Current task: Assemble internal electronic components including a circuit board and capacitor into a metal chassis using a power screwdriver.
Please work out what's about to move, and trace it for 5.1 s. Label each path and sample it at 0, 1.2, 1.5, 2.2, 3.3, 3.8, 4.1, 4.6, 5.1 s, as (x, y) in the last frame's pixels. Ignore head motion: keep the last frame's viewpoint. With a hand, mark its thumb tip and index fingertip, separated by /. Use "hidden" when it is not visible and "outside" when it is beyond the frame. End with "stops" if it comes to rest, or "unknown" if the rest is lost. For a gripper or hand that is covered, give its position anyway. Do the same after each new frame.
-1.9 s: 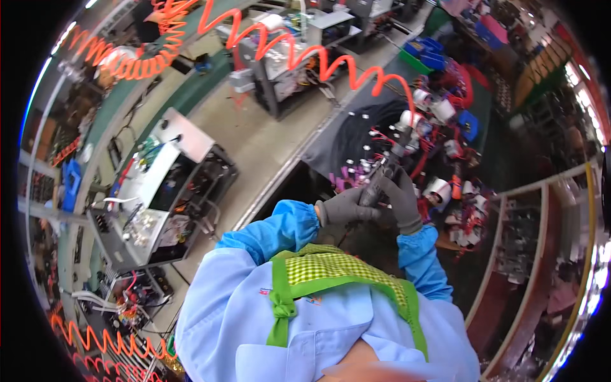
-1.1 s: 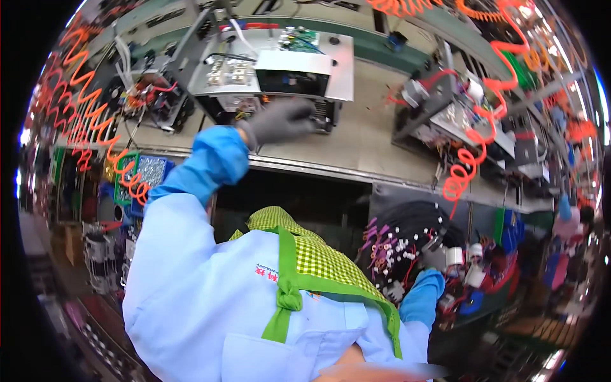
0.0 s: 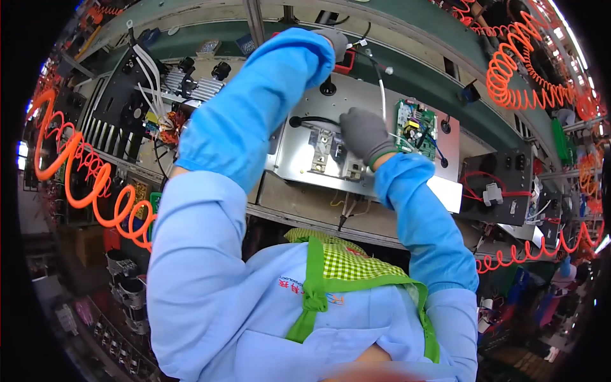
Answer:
metal chassis with green circuit board: (363, 141) (384, 162) stops
white sleeved cable with ring terminal: (383, 95) (402, 162) (399, 159) (414, 159) (413, 169) hidden hidden hidden hidden
thin black cable with white connector: (358, 44) (400, 99) (406, 100) (380, 88) stops
left hand: (340, 56)/(334, 51) (387, 105)/(378, 111) (392, 107)/(383, 112) (405, 146)/(392, 150) (384, 165)/(390, 161) (378, 163)/(380, 160) (369, 146)/(378, 143) (361, 98)/(362, 90) (364, 241)/(349, 230)
right hand: (346, 131)/(349, 128) (418, 168)/(423, 164) (403, 159)/(408, 161) (434, 143)/(444, 139) (423, 168)/(432, 167) (491, 147)/(496, 126) (466, 228)/(463, 215) (426, 335)/(425, 336) (415, 346)/(424, 348)

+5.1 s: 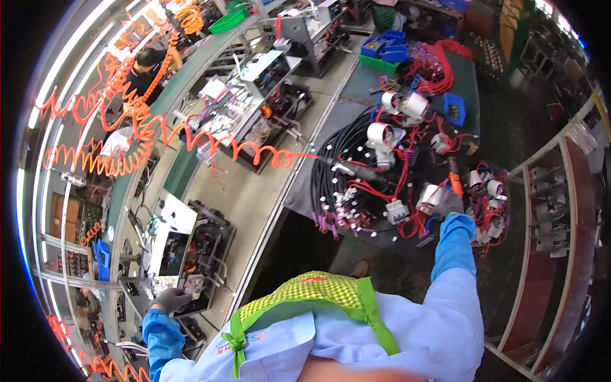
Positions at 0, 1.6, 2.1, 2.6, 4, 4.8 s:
white capacitor assembly with bracket and wires: (432, 199) (421, 92) (193, 202) (106, 289) (146, 260) (132, 276)
right hand: (430, 208)/(443, 190) (423, 139)/(433, 119) (202, 208)/(201, 224) (115, 252)/(118, 253) (141, 245)/(144, 240) (93, 251)/(91, 243)

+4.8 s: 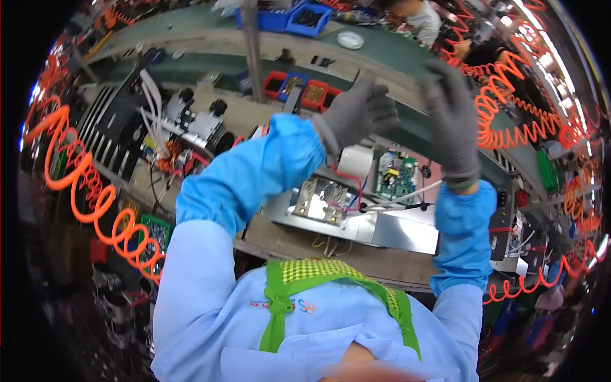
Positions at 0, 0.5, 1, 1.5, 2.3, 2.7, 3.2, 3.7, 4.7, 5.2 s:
silver pneumatic screwdriver with long bit: hidden (498, 22) (505, 16) (540, 121) (471, 196) (487, 187) (489, 174) (463, 155) (427, 126) (423, 113)
left hand: (373, 77)/(389, 91) (378, 119)/(381, 108) (374, 105)/(380, 119) (358, 81)/(366, 81) (359, 83)/(371, 99) (378, 109)/(373, 126) (353, 145)/(344, 133) (349, 132)/(343, 128) (347, 133)/(340, 126) (357, 133)/(351, 130)
right hand: (423, 82)/(428, 69) (480, 26)/(499, 27) (495, 5)/(505, 16) (575, 146)/(568, 103) (492, 219)/(514, 173) (512, 192)/(516, 161) (498, 164)/(506, 145) (439, 139)/(456, 129) (403, 122)/(411, 118) (403, 111)/(408, 102)

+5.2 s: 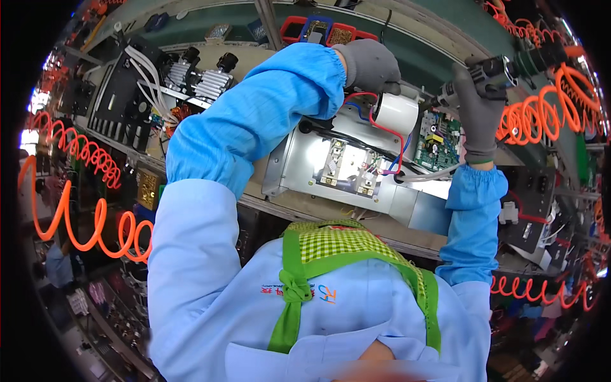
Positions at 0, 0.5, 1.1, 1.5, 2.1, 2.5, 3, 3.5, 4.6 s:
silver pneumatic screwdriver with long bit: (482, 78) (481, 82) (536, 113) (567, 152) (550, 132) (553, 135) (551, 128) (534, 97) (422, 41)
left hand: (395, 89)/(388, 83) (398, 93)/(385, 83) (382, 15)/(373, 15) (387, 32)/(402, 38) (370, 19)/(381, 36) (371, 15)/(384, 36) (378, 23)/(394, 45) (398, 73)/(397, 76) (380, 74)/(385, 63)
right hand: (458, 71)/(463, 61) (456, 69)/(464, 67) (531, 98)/(535, 82) unknown

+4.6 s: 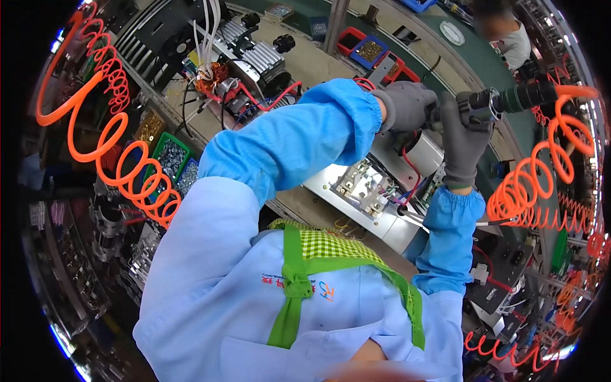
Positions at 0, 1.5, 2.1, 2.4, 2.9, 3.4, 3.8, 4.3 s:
silver pneumatic screwdriver with long bit: (475, 109) (598, 133) hidden hidden hidden hidden hidden hidden
thin black cable with white connector: hidden hidden hidden hidden hidden hidden (455, 102) (483, 173)
left hand: (423, 117)/(430, 110) (418, 116)/(413, 111) (458, 126)/(457, 118) (460, 159)/(458, 150) (451, 131)/(448, 125) (421, 138)/(422, 136) (454, 109)/(453, 102) (486, 180)/(486, 171)

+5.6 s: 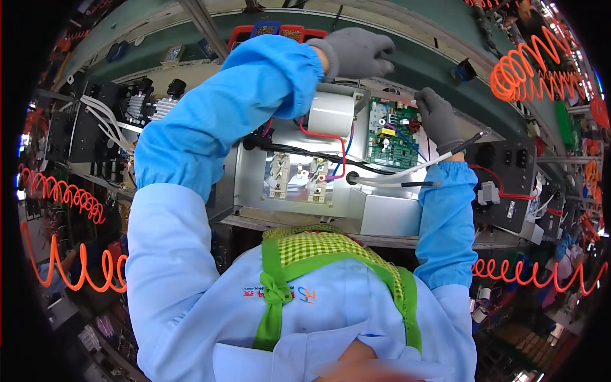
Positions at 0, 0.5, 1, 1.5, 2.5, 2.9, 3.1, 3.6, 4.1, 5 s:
left hand: (387, 69)/(385, 51) (367, 58)/(365, 41) (364, 55)/(363, 44) (362, 53)/(362, 44) (357, 45)/(358, 40) (357, 46)/(355, 41) (358, 47)/(357, 43) (356, 53)/(355, 42) (357, 51)/(356, 43) (397, 83)/(401, 72)
right hand: (419, 101)/(419, 96) (491, 87)/(492, 82) (417, 102)/(419, 99) (416, 103)/(419, 100) (416, 101)/(419, 99) (414, 103)/(416, 100) (413, 102)/(415, 100) (414, 128)/(412, 112) (428, 127)/(426, 122) (438, 137)/(433, 128)

